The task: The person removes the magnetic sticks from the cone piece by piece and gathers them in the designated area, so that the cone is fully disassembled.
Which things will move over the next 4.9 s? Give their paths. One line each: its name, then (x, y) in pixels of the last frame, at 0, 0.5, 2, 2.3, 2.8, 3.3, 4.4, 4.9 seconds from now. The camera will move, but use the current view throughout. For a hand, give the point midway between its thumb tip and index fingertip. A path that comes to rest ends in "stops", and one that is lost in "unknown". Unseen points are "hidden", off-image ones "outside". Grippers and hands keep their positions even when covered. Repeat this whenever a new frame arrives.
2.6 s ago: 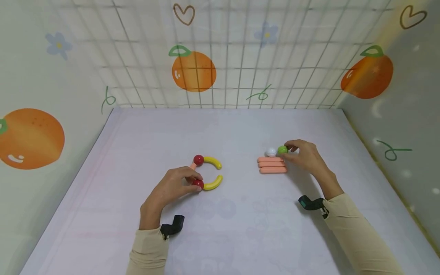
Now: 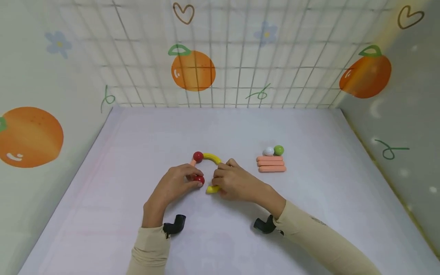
yellow curved stick: (215, 189) (250, 174) (274, 175) stops
red ball: (199, 180) (199, 180) (199, 179) (202, 178) (206, 177) (207, 177) (217, 172) (243, 155)
pink curved stick: (193, 163) (193, 163) (193, 163) (194, 162) (196, 169) (197, 170) stops
left hand: (201, 181) (201, 181) (201, 180) (204, 179) (199, 171) (198, 174) (202, 175) (202, 175)
right hand: (216, 187) (249, 177) (273, 176) (270, 176) (240, 175) (208, 177) (217, 174) (242, 158)

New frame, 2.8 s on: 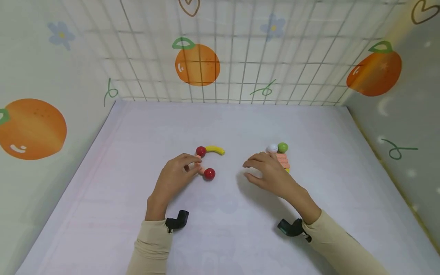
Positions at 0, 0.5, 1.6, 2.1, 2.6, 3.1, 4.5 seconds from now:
red ball: (209, 173) (210, 174) (220, 169) (247, 152) (262, 144) (263, 146) hidden
left hand: (202, 167) (201, 170) (205, 172) (205, 172) (205, 172) (205, 172) (203, 151)
right hand: (243, 172) (211, 173) (220, 171) (246, 155) (261, 146) (261, 147) (243, 158)

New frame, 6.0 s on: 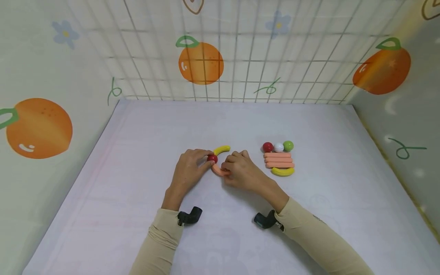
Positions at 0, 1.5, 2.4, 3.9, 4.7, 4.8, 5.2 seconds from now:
pink curved stick: (219, 171) (264, 171) (281, 176) stops
red ball: (212, 159) (213, 158) (213, 158) (215, 161) (220, 172) stops
yellow curved stick: (221, 149) (223, 149) (223, 149) (223, 150) (216, 160) stops
right hand: (225, 175) (269, 174) (287, 180) (271, 175) (226, 170) (223, 171) (220, 173)

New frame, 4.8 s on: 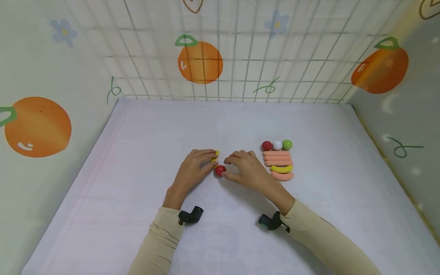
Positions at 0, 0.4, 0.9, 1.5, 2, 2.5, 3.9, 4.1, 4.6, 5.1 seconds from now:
red ball: (220, 170) (220, 170) (221, 172) (250, 148) (258, 140) (258, 140) (257, 144) stops
yellow curved stick: (214, 159) (215, 159) (215, 160) (215, 160) (215, 160) (215, 159) (214, 160) (215, 161) (223, 163) (223, 164)
right hand: (223, 169) (219, 172) (221, 173) (249, 151) (258, 142) (257, 142) (256, 144) (254, 144) (232, 160) (226, 165)

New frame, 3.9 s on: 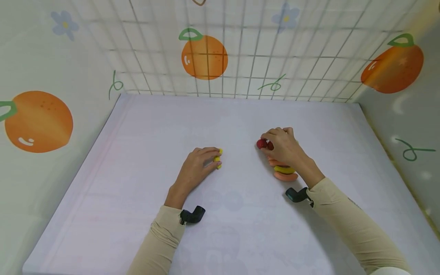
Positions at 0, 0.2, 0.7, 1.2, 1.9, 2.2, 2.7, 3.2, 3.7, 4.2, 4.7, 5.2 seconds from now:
yellow curved stick: (217, 159) (218, 160) (226, 162) (226, 163) (239, 166) (252, 168) (266, 170) (275, 172) (282, 174) (289, 177) (295, 179) (294, 181)
left hand: (219, 160) (217, 157) (218, 160) (221, 161) (236, 165) (247, 167) (262, 170) (271, 173) (278, 173) (284, 176) (289, 178) (288, 178)
right hand: (260, 144) (258, 143) (236, 159) (229, 164) (244, 169) (258, 172) (271, 173) (279, 175) (286, 179) (294, 180) (299, 182) (297, 184)

